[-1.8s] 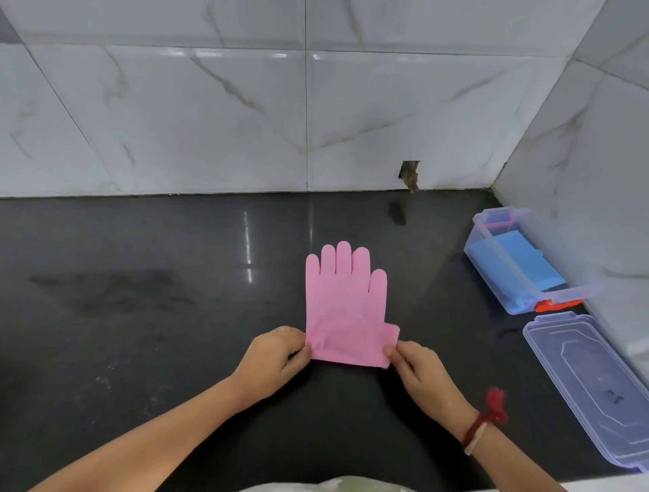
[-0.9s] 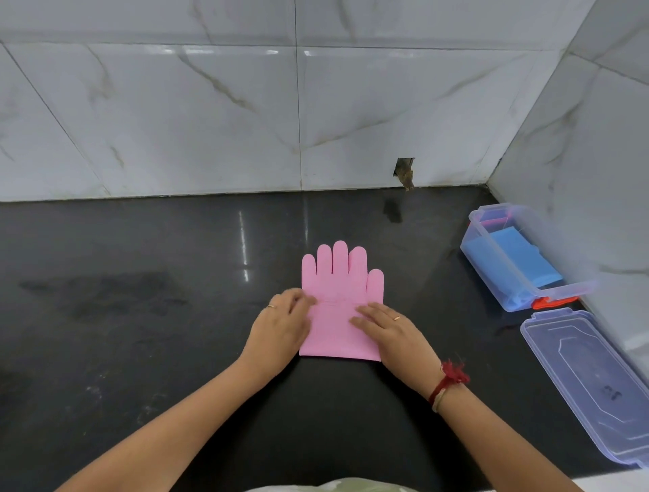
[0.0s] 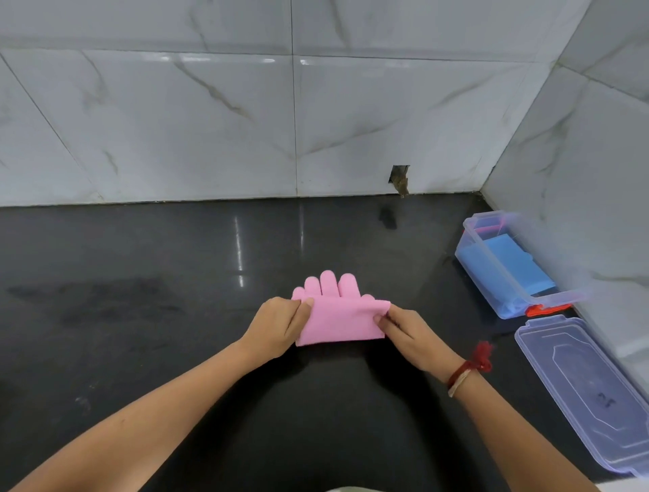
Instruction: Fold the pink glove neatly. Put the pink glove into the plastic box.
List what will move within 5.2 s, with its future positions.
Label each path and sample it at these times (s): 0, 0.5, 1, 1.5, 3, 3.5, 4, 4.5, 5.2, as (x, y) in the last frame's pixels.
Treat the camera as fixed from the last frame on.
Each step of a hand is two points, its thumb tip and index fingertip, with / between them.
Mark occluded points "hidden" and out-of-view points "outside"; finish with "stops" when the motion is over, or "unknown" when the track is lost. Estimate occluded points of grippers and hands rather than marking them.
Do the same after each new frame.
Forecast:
pink rubber glove: (340, 313) (341, 309) (336, 302) (342, 293) (363, 343) (436, 315) (535, 247) (520, 250) (516, 259)
left hand: (309, 299)/(289, 328) (320, 296)/(316, 277) (357, 335)/(343, 285) (357, 305)/(348, 288) (316, 304)/(343, 349) (435, 279)/(426, 284) (542, 208)/(520, 217) (517, 221)/(499, 220) (513, 224)/(502, 217)
right hand: (373, 315)/(360, 313) (368, 298)/(376, 282) (371, 307)/(382, 273) (386, 330)/(354, 358) (383, 340)/(375, 340) (455, 333)/(444, 316) (546, 265)/(537, 253) (543, 260)/(535, 249) (530, 272)/(536, 269)

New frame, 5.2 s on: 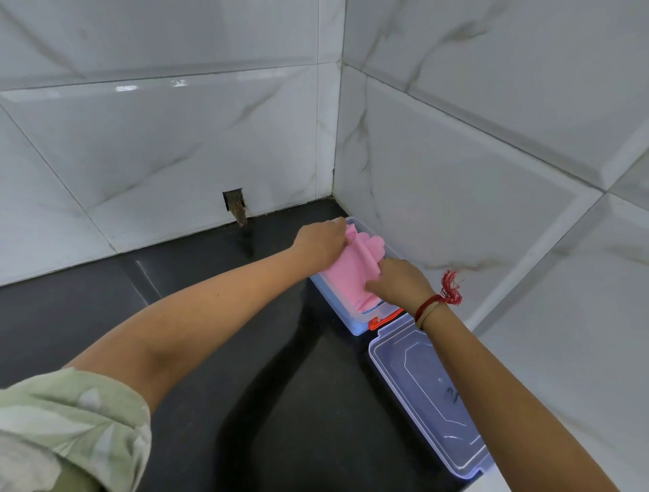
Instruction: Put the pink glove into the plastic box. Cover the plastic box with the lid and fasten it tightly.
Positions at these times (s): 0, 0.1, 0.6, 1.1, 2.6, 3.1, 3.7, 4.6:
translucent plastic lid: (431, 394) (431, 394) (431, 394) (431, 394) (429, 400) (327, 365) (357, 260) (357, 265)
left hand: (346, 232)/(337, 225) (346, 231)/(340, 216) (358, 270)/(347, 235) (355, 279)/(353, 247) (388, 431)/(377, 419) (301, 341)/(283, 342) (312, 274)/(313, 274) (321, 258)/(315, 270)
right hand: (368, 279)/(377, 272) (366, 275)/(386, 267) (351, 278)/(360, 250) (347, 285)/(360, 255) (375, 450)/(380, 401) (359, 381)/(365, 382) (384, 227)/(385, 234) (386, 236)/(390, 245)

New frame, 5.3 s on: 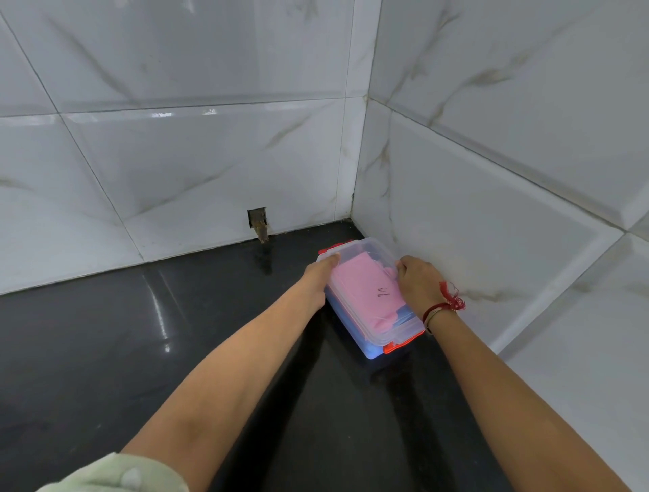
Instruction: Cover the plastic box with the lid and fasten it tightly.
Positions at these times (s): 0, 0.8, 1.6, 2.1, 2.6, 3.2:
left hand: (341, 256)/(333, 264) (338, 259)/(340, 247) (382, 345)/(394, 311) (402, 351)/(394, 317) (408, 348)/(396, 317) (408, 341)/(399, 319)
right hand: (403, 261)/(403, 275) (403, 258)/(402, 269) (407, 267)/(404, 279) (427, 306)/(434, 285) (427, 330)/(413, 309) (430, 321)/(416, 312)

